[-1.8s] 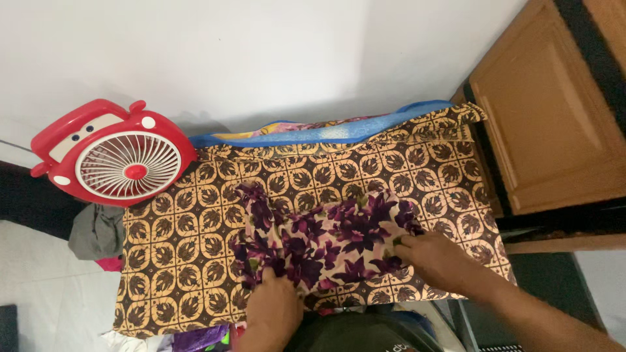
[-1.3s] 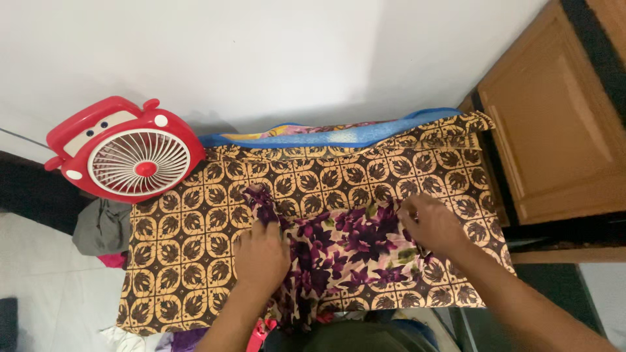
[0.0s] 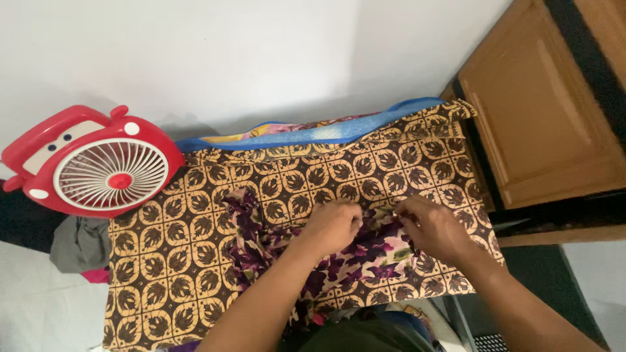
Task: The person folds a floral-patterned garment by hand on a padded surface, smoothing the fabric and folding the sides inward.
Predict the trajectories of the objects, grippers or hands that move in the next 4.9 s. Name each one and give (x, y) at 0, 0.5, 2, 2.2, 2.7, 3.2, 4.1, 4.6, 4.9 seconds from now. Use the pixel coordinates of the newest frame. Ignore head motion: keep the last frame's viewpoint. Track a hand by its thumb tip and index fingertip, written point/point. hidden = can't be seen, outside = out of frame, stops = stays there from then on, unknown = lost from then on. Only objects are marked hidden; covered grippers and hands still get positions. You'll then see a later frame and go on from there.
purple floral garment: (331, 262) (336, 259) (335, 258) (332, 257) (322, 260) (323, 260) (291, 266) stops
left hand: (358, 225)/(357, 220) (354, 221)/(351, 214) (358, 225)/(353, 218) (345, 230)/(337, 225) (321, 232)/(322, 220) (320, 238)/(318, 230) (234, 258)/(221, 249) (264, 247)/(262, 241) (252, 251)/(256, 234)
right hand: (404, 220)/(400, 211) (408, 220)/(410, 212) (404, 215)/(406, 217) (404, 211)/(404, 210) (352, 232)/(348, 219) (344, 234)/(348, 227) (340, 224)/(335, 220) (344, 222)/(339, 221) (334, 227)/(336, 221)

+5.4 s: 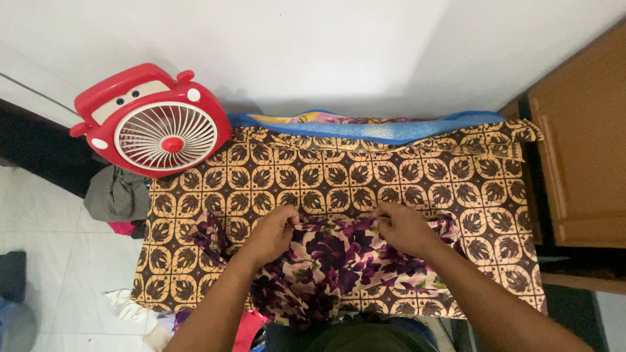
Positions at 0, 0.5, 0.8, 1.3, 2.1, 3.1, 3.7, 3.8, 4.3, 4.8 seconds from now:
purple floral garment: (328, 256) (329, 261) (327, 262) (328, 262) (328, 261) (333, 257) (343, 257) (346, 257) (358, 267) (372, 247)
left hand: (290, 228)/(294, 221) (308, 237)/(303, 223) (307, 234)/(303, 226) (306, 235)/(303, 221) (312, 239)/(310, 228) (300, 223)/(295, 221) (359, 323)/(346, 290) (352, 318)/(345, 289) (330, 318)/(331, 305) (300, 232)/(306, 207)
right hand: (377, 224)/(377, 217) (334, 229)/(334, 225) (336, 236)/(333, 230) (335, 233)/(335, 229) (336, 231)/(337, 225) (416, 226)/(418, 223) (463, 270)/(477, 285) (442, 293)/(456, 295) (461, 286)/(475, 264) (451, 221)/(446, 195)

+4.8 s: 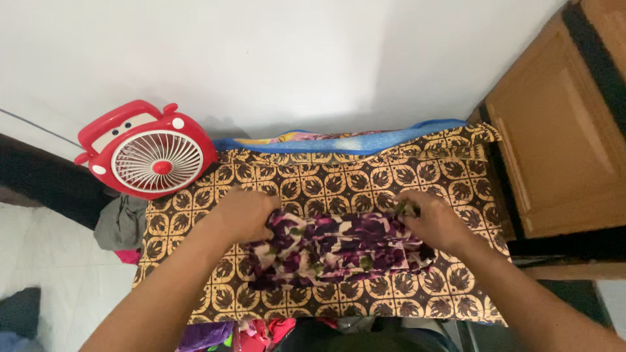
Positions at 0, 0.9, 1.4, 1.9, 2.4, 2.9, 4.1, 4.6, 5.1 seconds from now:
purple floral garment: (333, 246) (326, 214) (326, 214) (325, 230) (331, 218) (326, 217) (328, 219) (339, 215) (341, 220)
left hand: (265, 236)/(271, 214) (265, 247)/(246, 269) (275, 281)/(270, 276) (273, 305)/(271, 289) (294, 176)/(265, 159) (268, 161)/(270, 164) (257, 146)/(238, 132) (398, 161)/(391, 158) (402, 156)/(396, 149)
right hand: (404, 219)/(398, 197) (413, 231)/(429, 247) (396, 260)/(398, 255) (396, 281)/(404, 269) (391, 170)/(396, 165) (400, 153)/(404, 151) (393, 183)/(393, 184) (397, 179)/(394, 167) (402, 217)/(399, 206)

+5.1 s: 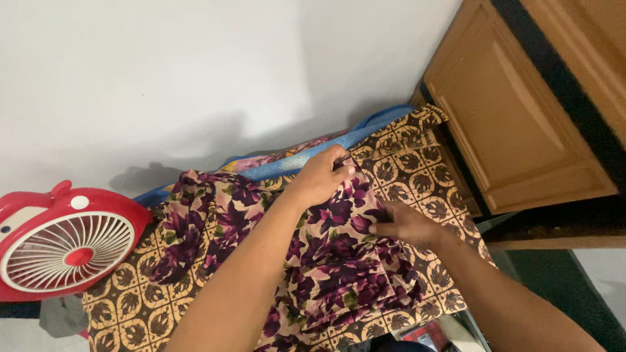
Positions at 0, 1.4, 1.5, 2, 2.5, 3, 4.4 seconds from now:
purple floral garment: (308, 254) (287, 260) (287, 258) (296, 261) (296, 261) (293, 262) (301, 288)
left hand: (354, 168)/(345, 160) (213, 255)/(219, 257) (210, 256)/(217, 260) (210, 257)/(204, 255) (224, 196)/(219, 199) (197, 188)/(200, 197) outside
right hand: (371, 230)/(365, 215) (275, 215)/(277, 197) (272, 211)/(273, 198) (329, 189)/(320, 181) (351, 180)/(350, 170) (358, 180)/(357, 174) (383, 250)/(373, 238)

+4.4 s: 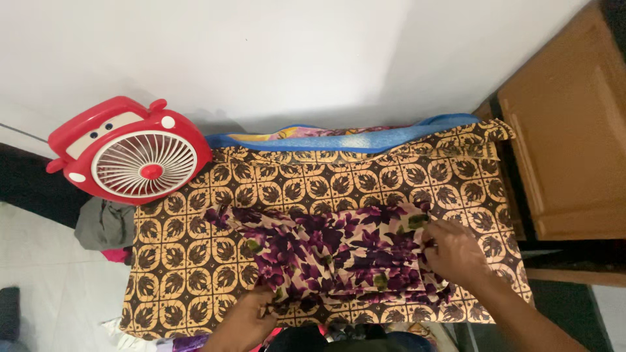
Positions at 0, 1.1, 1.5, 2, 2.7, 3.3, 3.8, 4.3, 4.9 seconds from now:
purple floral garment: (344, 256) (342, 252) (333, 263) (347, 254) (354, 255) (352, 255) (353, 252) (353, 256) (355, 251)
left hand: (271, 317)/(274, 297) (247, 229)/(253, 200) (256, 219)/(262, 213) (253, 226)/(255, 213) (252, 230)/(258, 217) (268, 221)/(267, 237) (263, 211)/(269, 217) (270, 208)/(280, 213) (267, 216)/(270, 213)
right hand: (434, 244)/(425, 231) (438, 253)/(422, 258) (334, 248)/(324, 219) (391, 248)/(366, 221) (445, 236)/(426, 223) (425, 204)/(424, 214) (426, 196)/(425, 204) (420, 213)/(424, 224) (427, 200)/(424, 201)

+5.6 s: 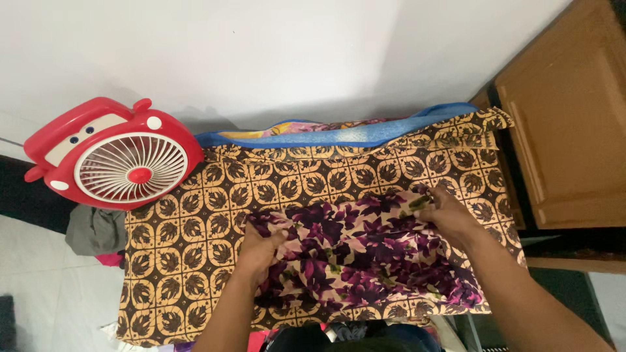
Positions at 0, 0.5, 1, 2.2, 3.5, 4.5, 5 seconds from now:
left hand: (284, 233)/(265, 220) (280, 242)/(268, 226) (344, 254)/(335, 214) (244, 222)/(250, 216) (326, 265)/(297, 217) (348, 262)/(342, 214) (347, 262)/(351, 221)
right hand: (418, 214)/(419, 198) (424, 224)/(434, 202) (349, 244)/(354, 212) (298, 254)/(292, 220) (394, 232)/(403, 203) (436, 230)/(433, 233) (432, 240)/(439, 232)

